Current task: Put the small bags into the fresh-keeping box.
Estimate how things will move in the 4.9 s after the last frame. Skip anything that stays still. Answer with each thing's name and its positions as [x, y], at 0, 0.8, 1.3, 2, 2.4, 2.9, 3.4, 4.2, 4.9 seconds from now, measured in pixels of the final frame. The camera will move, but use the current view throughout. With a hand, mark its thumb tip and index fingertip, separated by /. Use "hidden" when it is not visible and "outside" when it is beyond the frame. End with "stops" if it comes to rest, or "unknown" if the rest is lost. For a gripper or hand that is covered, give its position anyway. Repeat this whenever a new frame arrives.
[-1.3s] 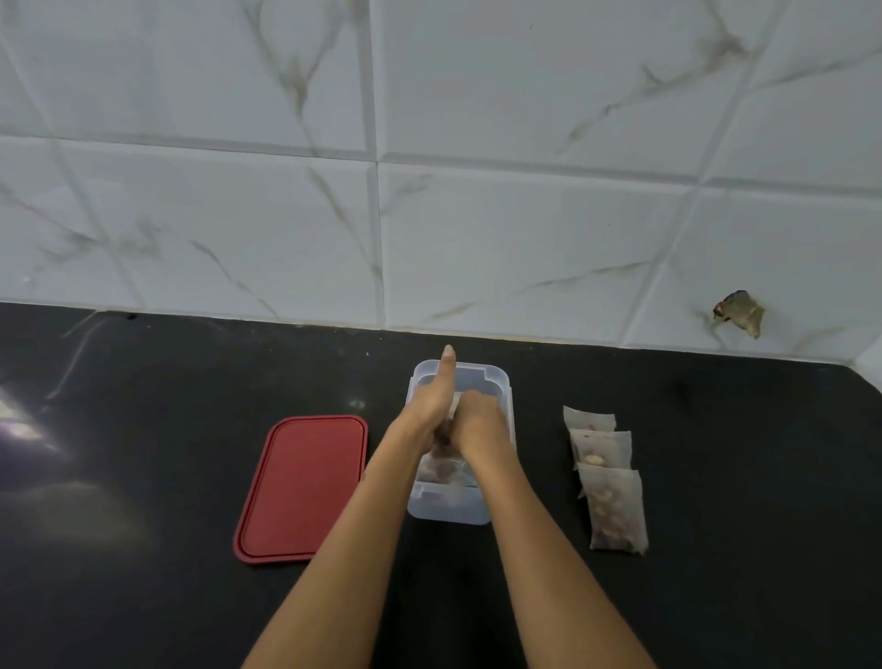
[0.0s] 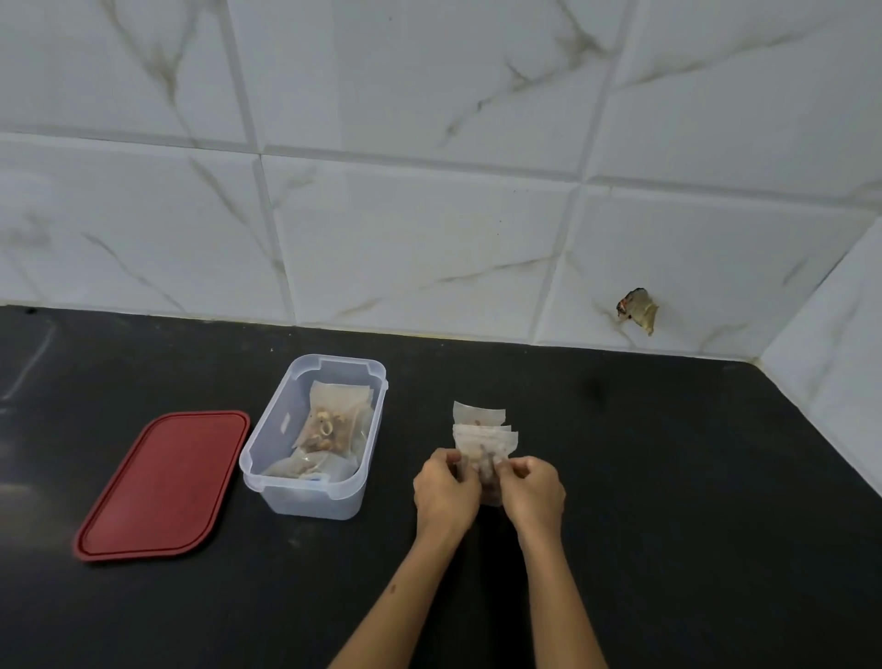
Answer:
pair of small translucent bags of nuts: [487, 459] [306, 419] [295, 436] [305, 450] [305, 450] [305, 450] hidden hidden hidden
small translucent bag of nuts: [480, 417] [480, 417] [480, 417] [470, 431] [472, 421] [314, 412] [254, 423] [254, 423] hidden
red plastic lid: [165, 483] [165, 483] [165, 483] [165, 483] [165, 483] [165, 483] [165, 483] [138, 360] [304, 409]
left hand: [468, 461]/[463, 453] [303, 418]/[296, 394] [293, 448]/[305, 431] [450, 426]/[452, 412] [453, 433]/[465, 429] [318, 348]/[315, 411] [93, 372]/[120, 423] [165, 374]/[162, 380] [252, 399]/[252, 376]
right hand: [500, 455]/[499, 465] [321, 415]/[326, 401] [315, 421]/[320, 422] [494, 426]/[496, 413] [479, 425]/[478, 420] [332, 395]/[327, 413] [185, 395]/[190, 373] [160, 339]/[130, 368] [361, 413]/[366, 419]

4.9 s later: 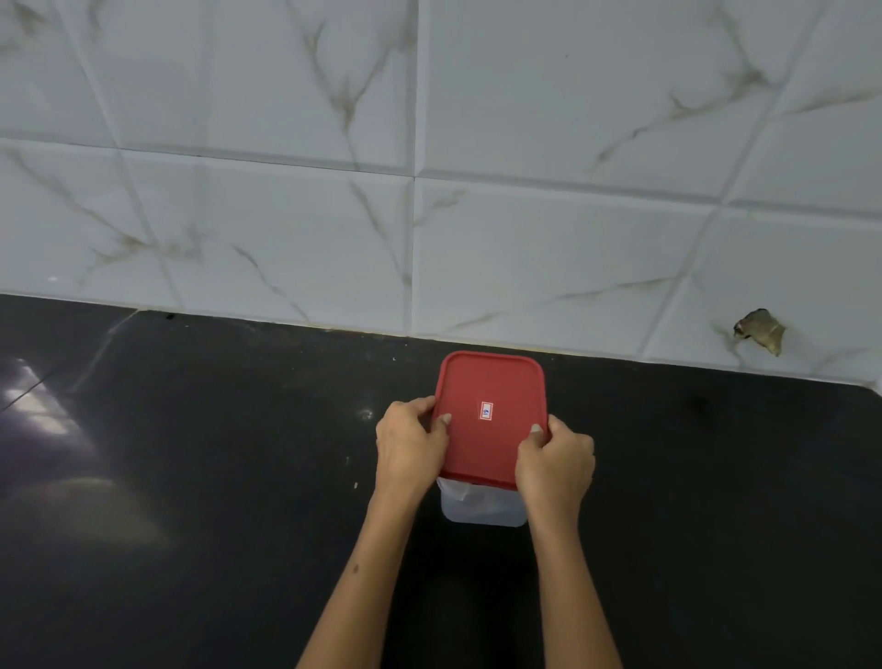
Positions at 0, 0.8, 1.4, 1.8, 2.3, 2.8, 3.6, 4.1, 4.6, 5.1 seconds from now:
red plastic lid: [489, 418] [491, 426] [492, 431] [493, 430] [495, 430] [539, 439] [722, 504] stops
clear plastic food box: [485, 499] [485, 499] [485, 499] [485, 499] [485, 499] [540, 523] [721, 594] stops
white plastic spoon: hidden hidden hidden hidden hidden hidden outside outside outside [871, 578]
left hand: [442, 407]/[431, 385] [451, 421]/[436, 404] [465, 353]/[457, 384] [476, 351]/[450, 349] [481, 398]/[452, 369] [487, 409]/[503, 409] [745, 456]/[700, 423] outside [874, 533]/outside [840, 545]/[852, 558]
right hand: [538, 423]/[534, 429] [541, 428]/[556, 410] [513, 368]/[515, 393] [520, 360]/[553, 351] [522, 412]/[552, 392] [593, 426]/[593, 405] [853, 509]/[833, 493] outside [860, 581]/[857, 561] [777, 558]/[779, 562]

